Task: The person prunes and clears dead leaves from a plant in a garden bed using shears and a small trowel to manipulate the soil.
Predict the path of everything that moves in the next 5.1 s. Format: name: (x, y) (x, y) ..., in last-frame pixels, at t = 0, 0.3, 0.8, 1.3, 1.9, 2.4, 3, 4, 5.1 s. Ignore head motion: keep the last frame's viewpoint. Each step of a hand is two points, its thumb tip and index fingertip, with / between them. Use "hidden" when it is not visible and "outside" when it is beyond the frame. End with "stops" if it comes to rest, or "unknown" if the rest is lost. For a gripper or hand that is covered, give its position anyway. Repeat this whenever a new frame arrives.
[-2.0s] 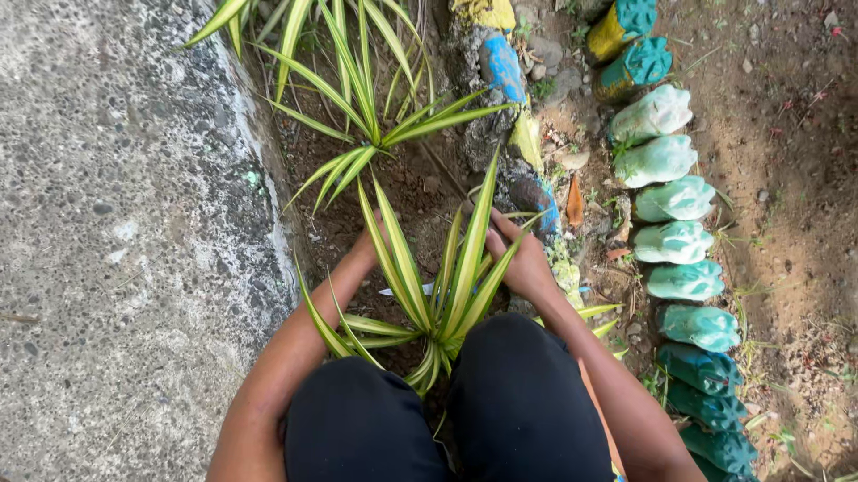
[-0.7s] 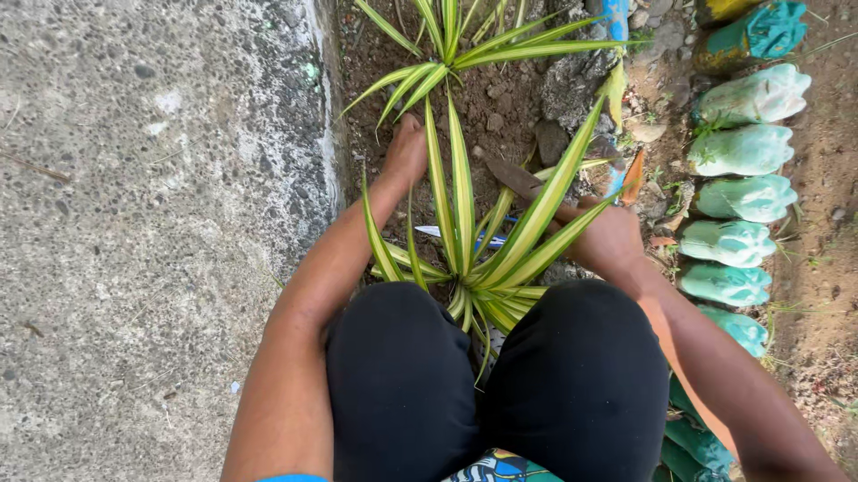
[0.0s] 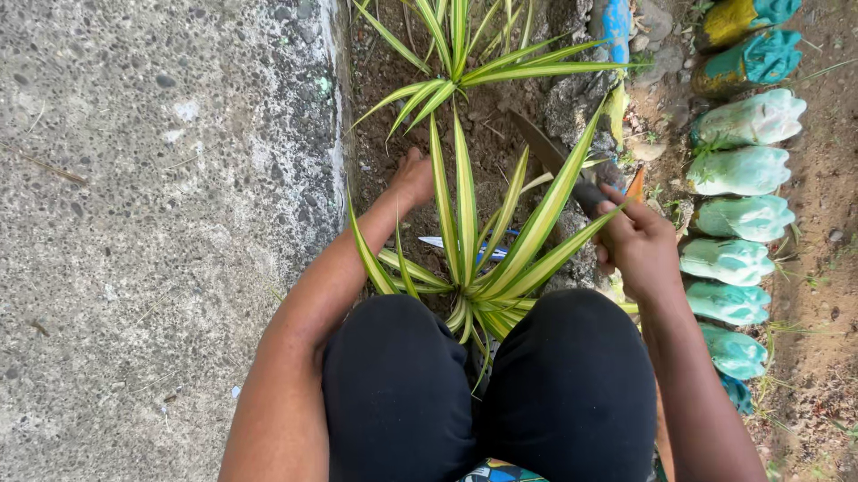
machete-like digging knife with dark handle: (570, 175) (531, 148) (524, 208) (475, 216) (486, 193) (484, 194) (526, 118) (505, 170) (505, 170)
blue-handled scissors: (480, 249) (480, 249) (480, 249) (480, 249) (480, 249) (480, 249) (480, 249) (475, 247) (525, 218)
left hand: (433, 186)/(442, 161) (432, 191)/(439, 165) (400, 159)/(402, 157) (385, 145)/(388, 143) (387, 154)/(387, 141) (435, 164)/(432, 149) (455, 165)/(448, 158) (461, 147)/(459, 146) (465, 150)/(476, 129)
right hand: (594, 208)/(593, 187) (553, 165)/(546, 160) (547, 243)/(534, 208) (490, 240)/(482, 218) (469, 207)/(466, 185) (525, 241)/(523, 214) (563, 149)/(552, 120) (507, 277)/(501, 258) (509, 251)/(523, 232)

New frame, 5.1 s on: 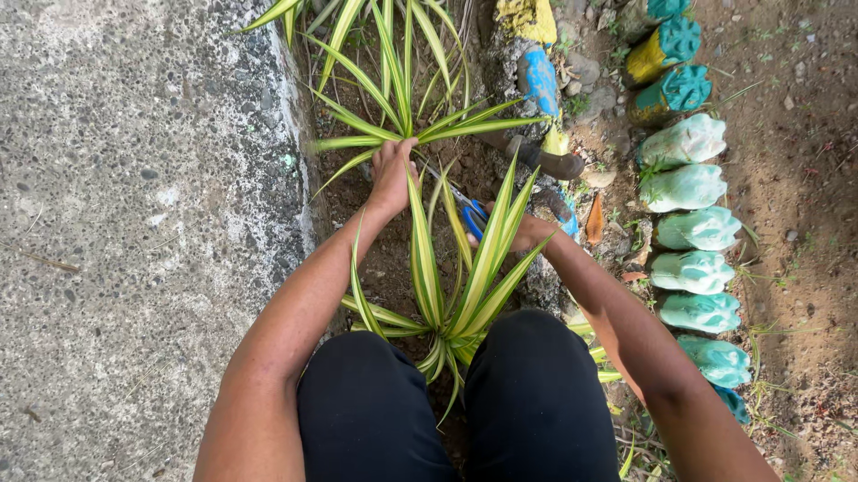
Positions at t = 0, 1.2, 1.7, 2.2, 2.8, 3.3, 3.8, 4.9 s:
blue-handled scissors: (465, 205) (420, 203) (455, 260) (476, 285) (483, 279) (461, 182) (443, 75) (417, 149)
left hand: (409, 166)/(414, 146) (448, 253)/(456, 247) (378, 240)/(393, 231) (369, 249)/(384, 237) (324, 253)/(336, 244) (351, 220)/(358, 216) (343, 209)/(352, 201) (385, 221)/(382, 206)
right hand: (471, 245)/(482, 227) (421, 241)/(439, 221) (472, 289)/(483, 280) (481, 300)/(497, 288) (497, 303)/(509, 287) (472, 224)/(486, 221) (468, 137)/(478, 147) (452, 183)/(461, 171)

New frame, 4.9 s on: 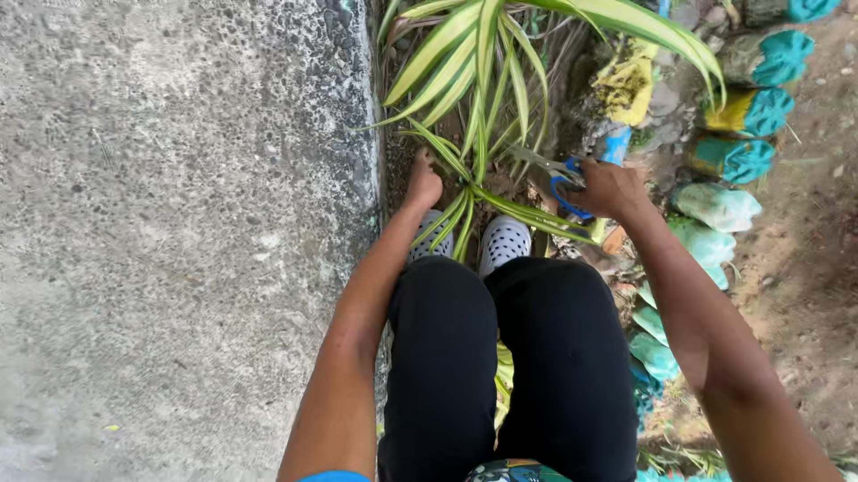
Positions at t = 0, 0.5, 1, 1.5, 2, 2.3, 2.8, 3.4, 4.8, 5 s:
blue-handled scissors: (559, 171) (525, 158) (518, 172) (515, 169) (522, 182) (525, 185) (524, 186) (537, 179) (530, 185) (525, 175)
left hand: (430, 172)/(432, 145) (439, 190)/(446, 162) (431, 317)/(436, 322) (448, 319)/(459, 324) (386, 331)/(397, 338) (358, 328)/(367, 340) (342, 269)/(346, 262) (473, 191)/(487, 183) (454, 149)/(455, 146) (456, 134)/(459, 134)
right hand: (559, 192)/(578, 172) (525, 179)/(541, 153) (520, 190)/(532, 162) (515, 188)/(529, 161) (521, 199)/(533, 173) (527, 205)/(543, 178) (521, 204)/(540, 189) (532, 196)/(546, 191) (531, 204)/(553, 195) (518, 202)/(547, 186)

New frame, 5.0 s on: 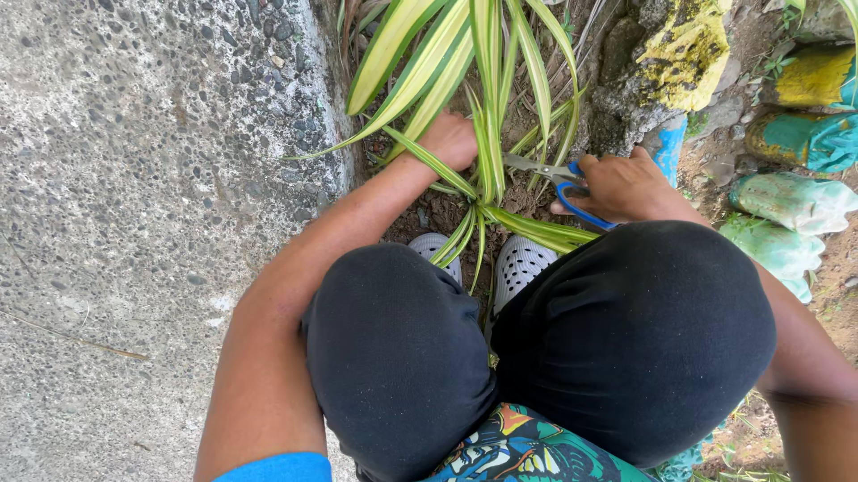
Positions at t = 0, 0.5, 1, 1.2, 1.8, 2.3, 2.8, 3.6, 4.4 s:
blue-handled scissors: (560, 174) (613, 153) (635, 198) (623, 206) (656, 239) (588, 228) (587, 213) hidden (579, 178)
narrow yellow-green leaf piece: hidden hidden hidden (612, 82) (553, 196) (553, 186) (615, 150) hidden (744, 303)
left hand: (469, 135)/(473, 135) (496, 34)/(497, 20) (630, 3)/(620, 2) (608, 119)/(580, 108) (537, 186)/(539, 183) (525, 180)/(530, 179) (593, 163)/(588, 160) outside (496, 112)/(499, 95)
right hand: (554, 209)/(591, 185) (596, 193)/(631, 182) (616, 226)/(621, 230) (610, 237)/(614, 240) (630, 265)/(638, 267) (592, 254)/(616, 237) (579, 236)/(603, 225) outside (571, 201)/(567, 178)

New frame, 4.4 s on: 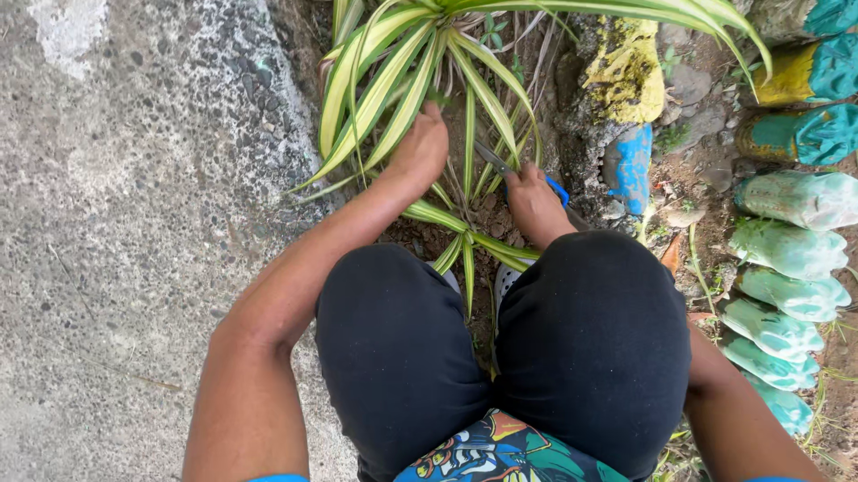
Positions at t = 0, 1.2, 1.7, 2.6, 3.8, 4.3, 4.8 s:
blue-handled scissors: (520, 178) (495, 165) (474, 117) (481, 116) (477, 121) (458, 81) (447, 79)
left hand: (428, 136)/(432, 123) (384, 72)/(393, 53) (388, 68)/(405, 50) (421, 82)/(425, 56) (385, 40)/(397, 27) (388, 54)/(399, 41) (388, 58)/(398, 44)
right hand: (519, 199)/(511, 180) (505, 198)/(510, 168) (467, 130)/(484, 144) (465, 134)/(485, 142) (466, 130)/(479, 154) (435, 87)/(462, 106) (425, 77)/(446, 104)

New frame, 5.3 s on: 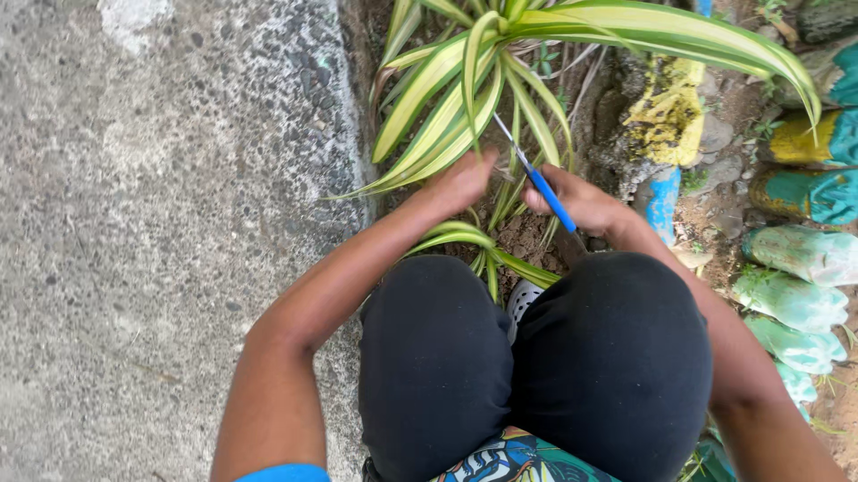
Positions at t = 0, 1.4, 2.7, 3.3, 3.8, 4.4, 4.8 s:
blue-handled scissors: (531, 171) outside (597, 188) (538, 163) (541, 164) (516, 169) (521, 173)
bunch of dry brown leaves: hidden hidden (569, 88) (569, 88) (575, 87) (582, 109) (591, 101)
left hand: (487, 150)/(490, 154) (761, 192)/(733, 182) (528, 114)/(529, 105) (532, 53)/(530, 44) (547, 52)/(549, 51) (569, 89)/(562, 94) (550, 107)/(549, 101)
right hand: (523, 200)/(526, 190) (823, 273)/(855, 282) (584, 185)/(574, 214) (534, 161)/(513, 185) (536, 157)/(528, 177) (508, 147)/(506, 161) (522, 129)/(514, 132)

